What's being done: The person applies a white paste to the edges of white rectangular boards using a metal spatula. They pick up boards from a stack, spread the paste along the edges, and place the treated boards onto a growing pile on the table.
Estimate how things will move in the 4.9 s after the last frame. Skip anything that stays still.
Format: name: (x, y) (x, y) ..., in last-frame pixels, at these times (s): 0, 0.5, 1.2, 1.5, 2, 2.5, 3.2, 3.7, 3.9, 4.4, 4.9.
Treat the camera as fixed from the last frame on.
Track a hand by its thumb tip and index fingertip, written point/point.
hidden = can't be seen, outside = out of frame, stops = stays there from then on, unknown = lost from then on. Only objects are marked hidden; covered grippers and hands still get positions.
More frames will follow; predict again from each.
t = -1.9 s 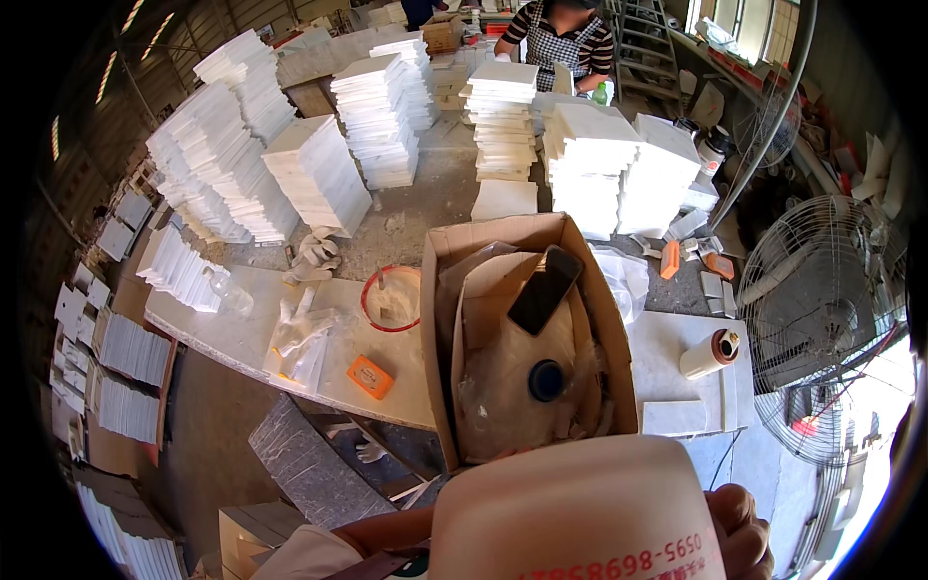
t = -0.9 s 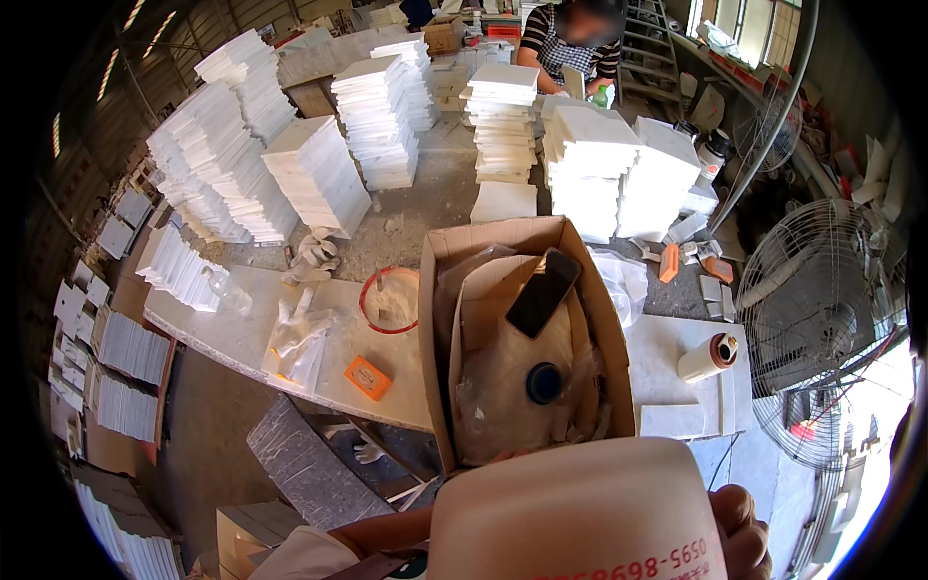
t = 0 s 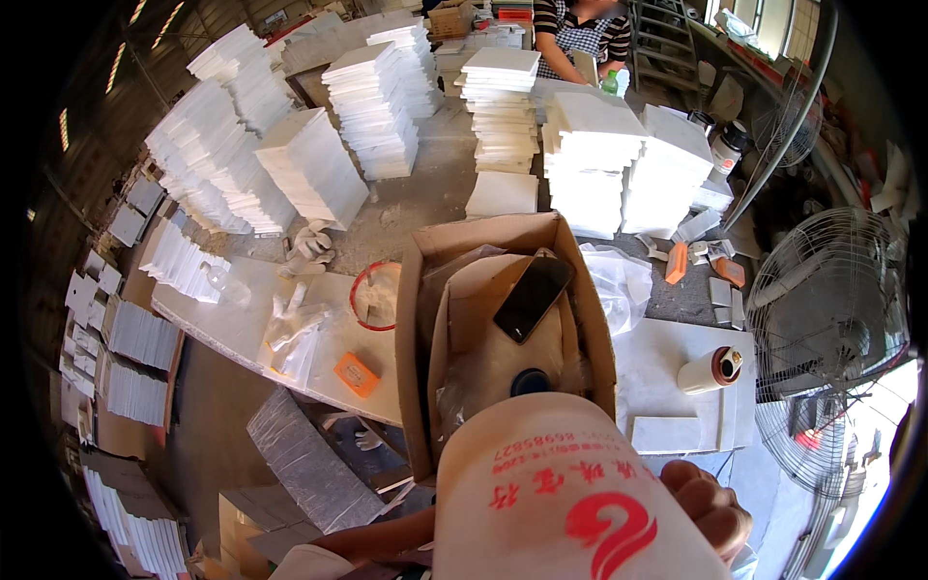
white plastic mug with red print: (558, 496) (691, 332) (651, 353) stops
round blue lid: (531, 384) (531, 384) (528, 390) (536, 402) (581, 381) (663, 432) (650, 352) stops
left hand: (517, 489)/(506, 488) (512, 493)/(506, 488) (517, 398)/(506, 385) (521, 406)/(509, 394) (554, 403)/(558, 384) (619, 455)/(635, 432) (591, 461)/(596, 440) (588, 463)/(597, 439) (500, 448)/(507, 427) (284, 366)/(281, 347) (272, 338)/(273, 321)
right hand: (621, 572)/(629, 551) (707, 378)/(693, 392) (651, 382)/(644, 395) (660, 394)/(662, 386) (651, 401)/(646, 370) (667, 456)/(623, 413) (626, 369)/(639, 337) (631, 364)/(650, 326) (665, 347)/(667, 322) (442, 433)/(432, 424) (328, 388)/(323, 368)

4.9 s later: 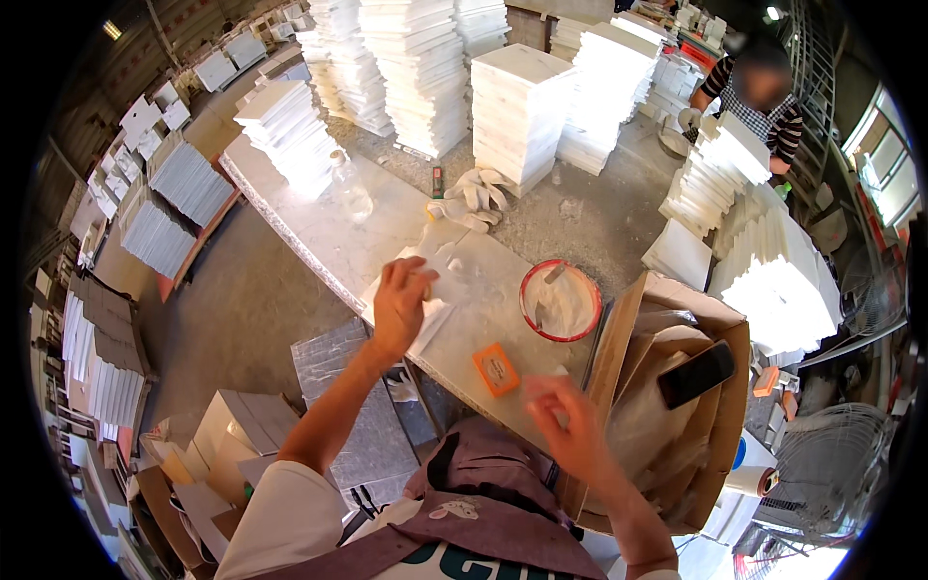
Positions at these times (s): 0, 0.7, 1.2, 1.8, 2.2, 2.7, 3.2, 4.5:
left hand: (419, 293)/(435, 277) (467, 398)/(474, 378) (451, 394)/(453, 367) (432, 339)/(439, 324) (430, 342)/(446, 325) (432, 308)/(456, 286) (424, 269)/(457, 246) (445, 310)/(441, 289)
right hand: (527, 409)/(525, 382) (463, 370)/(467, 360) (445, 357)/(450, 353) (429, 377)/(444, 381) (413, 395)/(431, 395) (427, 388)/(441, 389) (432, 384)/(445, 379) (462, 342)/(470, 315)

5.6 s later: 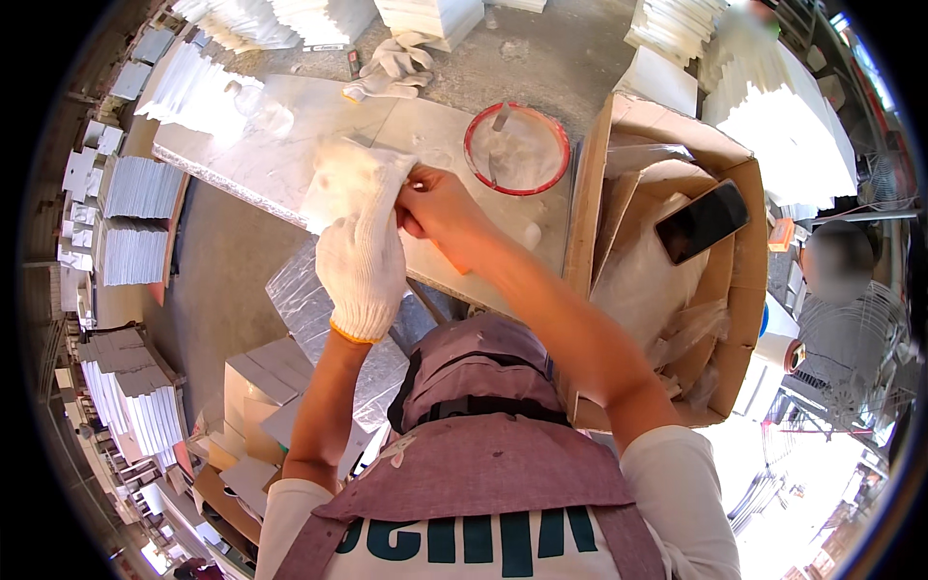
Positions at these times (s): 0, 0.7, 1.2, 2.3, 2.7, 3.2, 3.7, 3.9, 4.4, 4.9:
white square marble tile: (331, 196) (331, 196) (331, 196) (342, 175) (356, 188) (358, 192) (353, 190) (354, 190) (377, 182) (399, 178)
white square marble tile: hidden hidden hidden (348, 179) (359, 197) (358, 201) (386, 190) stops
left hand: (389, 220)/(389, 186) (458, 258)/(480, 219) (466, 271)/(484, 231) (388, 231)/(400, 195) (374, 242)/(400, 213) (359, 207)/(382, 174) (328, 237)/(338, 215) (327, 197)/(331, 172) (358, 188)/(362, 171) (371, 185)/(378, 164)
right hand: (383, 195)/(377, 196) (367, 198)/(349, 166) (352, 146)/(314, 154) (511, 123)/(496, 129) (405, 230)/(411, 216) (409, 293)/(424, 279) (397, 294)/(407, 277) (379, 290)/(388, 271) (391, 261)/(402, 246) (410, 266)/(437, 249)

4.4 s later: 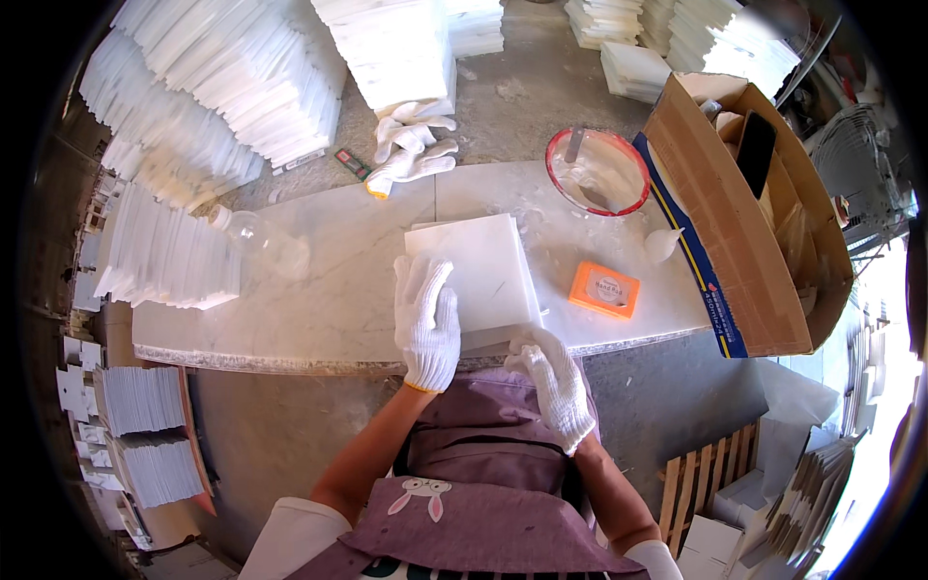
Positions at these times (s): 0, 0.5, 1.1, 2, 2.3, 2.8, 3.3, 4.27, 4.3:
orange sanding pad: (603, 290) (603, 290) (603, 290) (653, 253) (647, 250) (634, 244) stops
small white squeeze bottle: (661, 245) (661, 245) (661, 245) (425, 256) (432, 271) (435, 279) (435, 277) stops
flat metal scraper blade: (593, 194) (593, 194) (593, 194) (593, 194) (593, 194) (607, 194) (625, 208) (579, 278) (575, 285)
white square marble tile: (467, 275) (486, 262) stops
left hand: (447, 293)/(445, 269) (458, 283)/(457, 254) (641, 272)/(656, 227) (457, 270)/(451, 250) (452, 278)/(448, 259) stops
right hand: (533, 354)/(529, 334) (557, 348)/(570, 315) (616, 384)/(609, 369) (644, 274)/(649, 261) (609, 212)/(613, 196) (626, 205)/(621, 198) (616, 206)/(611, 203) (605, 289)/(598, 284) (602, 295)/(595, 290)

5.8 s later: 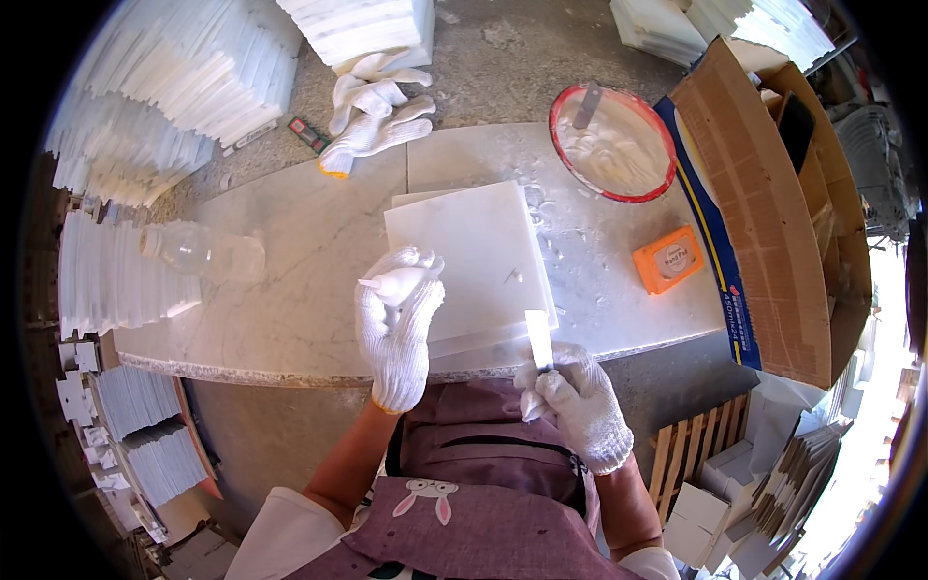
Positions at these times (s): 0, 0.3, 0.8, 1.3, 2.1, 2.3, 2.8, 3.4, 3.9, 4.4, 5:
small white squeeze bottle: (396, 284) (399, 286) (403, 287) (404, 287) (403, 287) (404, 287) (404, 285) (403, 282) (400, 276) (454, 253) (467, 264)
flat metal scraper blade: (539, 342) (539, 327) (539, 307) (533, 303) (526, 289) (529, 298) (529, 300) (526, 293) (521, 298) (505, 379) (517, 387)
left hand: (436, 288)/(409, 257) (438, 290)/(410, 266) (437, 288)/(412, 255) (442, 291)/(412, 259) (436, 288)/(413, 254) (439, 289)/(412, 258) (438, 285)/(412, 250) (439, 285)/(412, 251) (429, 284)/(415, 248) (439, 272)/(439, 231) (441, 267)/(465, 237)
right hand: (542, 378)/(534, 338) (561, 360)/(551, 313) (551, 339)/(556, 290) (546, 335)/(551, 288) (550, 324)/(546, 285) (552, 331)/(549, 289) (548, 335)/(547, 289) (549, 330)/(545, 286) (543, 333)/(541, 295) (511, 411)/(513, 360) (508, 411)/(514, 357)

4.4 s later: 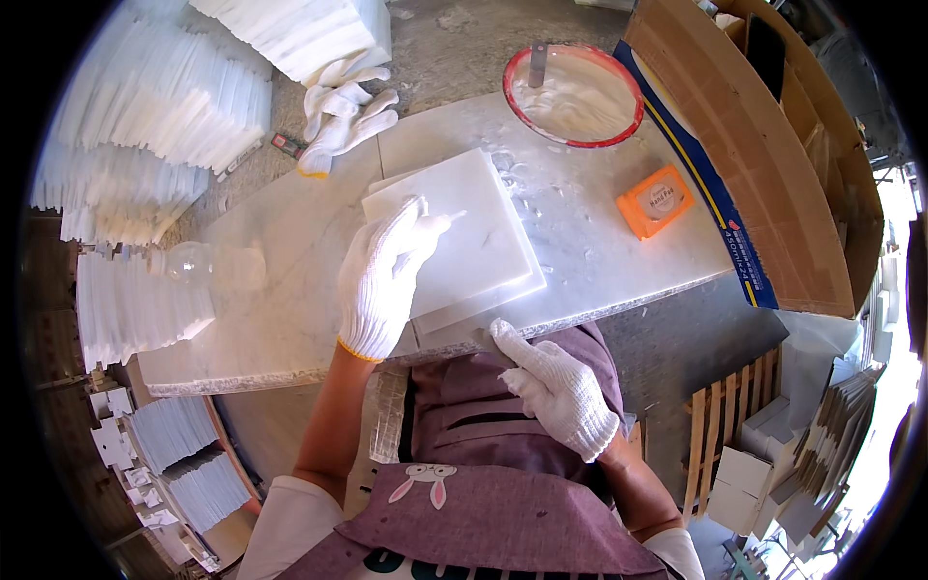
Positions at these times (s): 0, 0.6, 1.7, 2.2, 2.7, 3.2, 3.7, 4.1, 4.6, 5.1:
small white squeeze bottle: (431, 228) (448, 238) (452, 239) (452, 239) (453, 240) (452, 240) (453, 240) (453, 240) (342, 215) (317, 257)
flat metal scraper blade: (497, 345) (510, 352) (509, 352) (510, 352) (510, 352) (509, 351) (510, 351) (510, 351) (498, 341) (448, 394)
left hand: (420, 248)/(411, 208) (425, 245)/(439, 211) (420, 244)/(447, 213) (423, 246)/(442, 215) (423, 246)/(443, 215) (425, 246)/(443, 216) (423, 246)/(445, 216) (422, 246)/(447, 214) (363, 228)/(338, 204) (337, 256)/(322, 244)

